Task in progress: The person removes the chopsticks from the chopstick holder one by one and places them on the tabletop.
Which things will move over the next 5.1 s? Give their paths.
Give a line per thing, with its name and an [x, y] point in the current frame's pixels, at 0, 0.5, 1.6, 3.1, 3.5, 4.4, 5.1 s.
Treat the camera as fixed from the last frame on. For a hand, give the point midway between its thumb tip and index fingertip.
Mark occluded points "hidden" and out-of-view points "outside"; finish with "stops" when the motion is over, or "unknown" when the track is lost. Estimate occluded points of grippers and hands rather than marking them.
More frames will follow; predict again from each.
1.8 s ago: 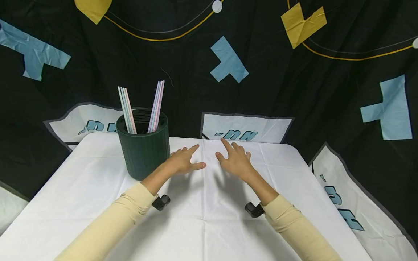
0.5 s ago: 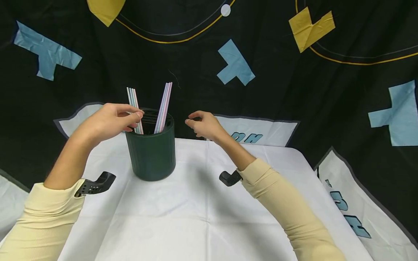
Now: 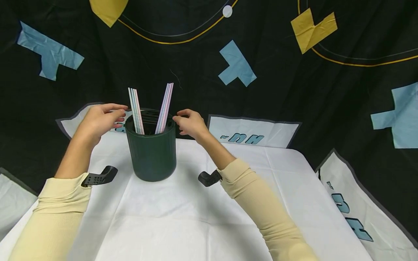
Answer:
dark green cylindrical holder: [152, 148] [152, 147] [152, 147] [195, 155] [206, 155] stops
left hand: [126, 109] [132, 114] [134, 117] [179, 126] [190, 127] stops
right hand: [177, 115] [173, 118] [172, 120] [217, 127] [228, 128] [230, 129] [236, 123]

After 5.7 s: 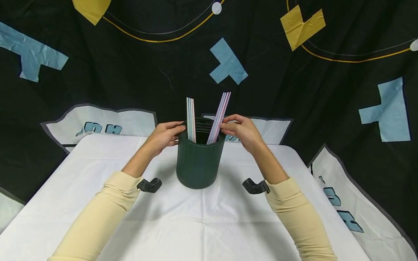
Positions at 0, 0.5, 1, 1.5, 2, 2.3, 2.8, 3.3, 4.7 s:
purple straw-like chopstick: [218, 133] [217, 132] [219, 126] [226, 109] [247, 99] [254, 113] [263, 140] [272, 161] [273, 175]
right hand: [223, 123] [221, 125] [224, 117] [234, 101] [253, 92] [258, 105] [266, 131] [273, 152] [272, 168]

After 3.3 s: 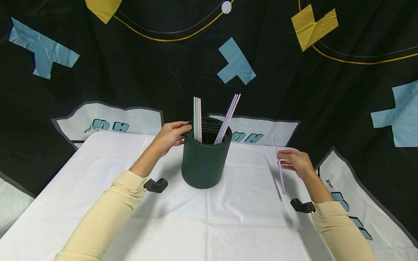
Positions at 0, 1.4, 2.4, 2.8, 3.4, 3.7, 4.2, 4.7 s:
purple straw-like chopstick: [280, 163] [280, 178] stops
right hand: [280, 154] [278, 170] [277, 171] [278, 171] [278, 165] [273, 151] [255, 134] [237, 124]

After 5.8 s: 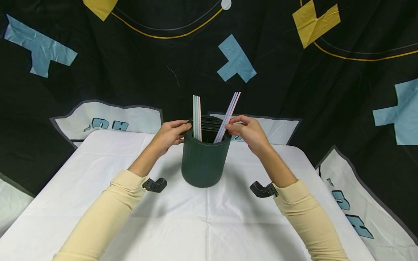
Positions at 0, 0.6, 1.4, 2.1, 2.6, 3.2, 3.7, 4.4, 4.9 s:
pink straw-like chopstick: [223, 132] [225, 130] [242, 107] [264, 107] [270, 133] [274, 159] [273, 170] [275, 175] [276, 177]
right hand: [229, 125] [230, 123] [244, 104] [268, 99] [273, 123] [275, 151] [273, 162] [275, 166] [276, 168]

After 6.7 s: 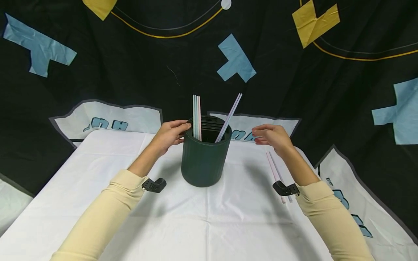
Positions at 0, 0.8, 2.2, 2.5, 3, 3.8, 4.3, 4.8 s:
light blue straw-like chopstick: [223, 133] [223, 132] [246, 105] [260, 99] [268, 125] [274, 163] [273, 171] [272, 174]
right hand: [255, 130] [231, 123] [252, 99] [265, 93] [272, 115] [273, 153] [272, 162] [272, 165]

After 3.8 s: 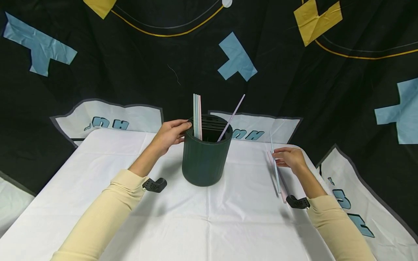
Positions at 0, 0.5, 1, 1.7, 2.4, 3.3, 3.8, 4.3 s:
light blue straw-like chopstick: [275, 162] [274, 171] [273, 173] stops
right hand: [275, 153] [273, 162] [273, 164] [272, 165] [272, 166] [272, 167] [273, 158] [265, 138]

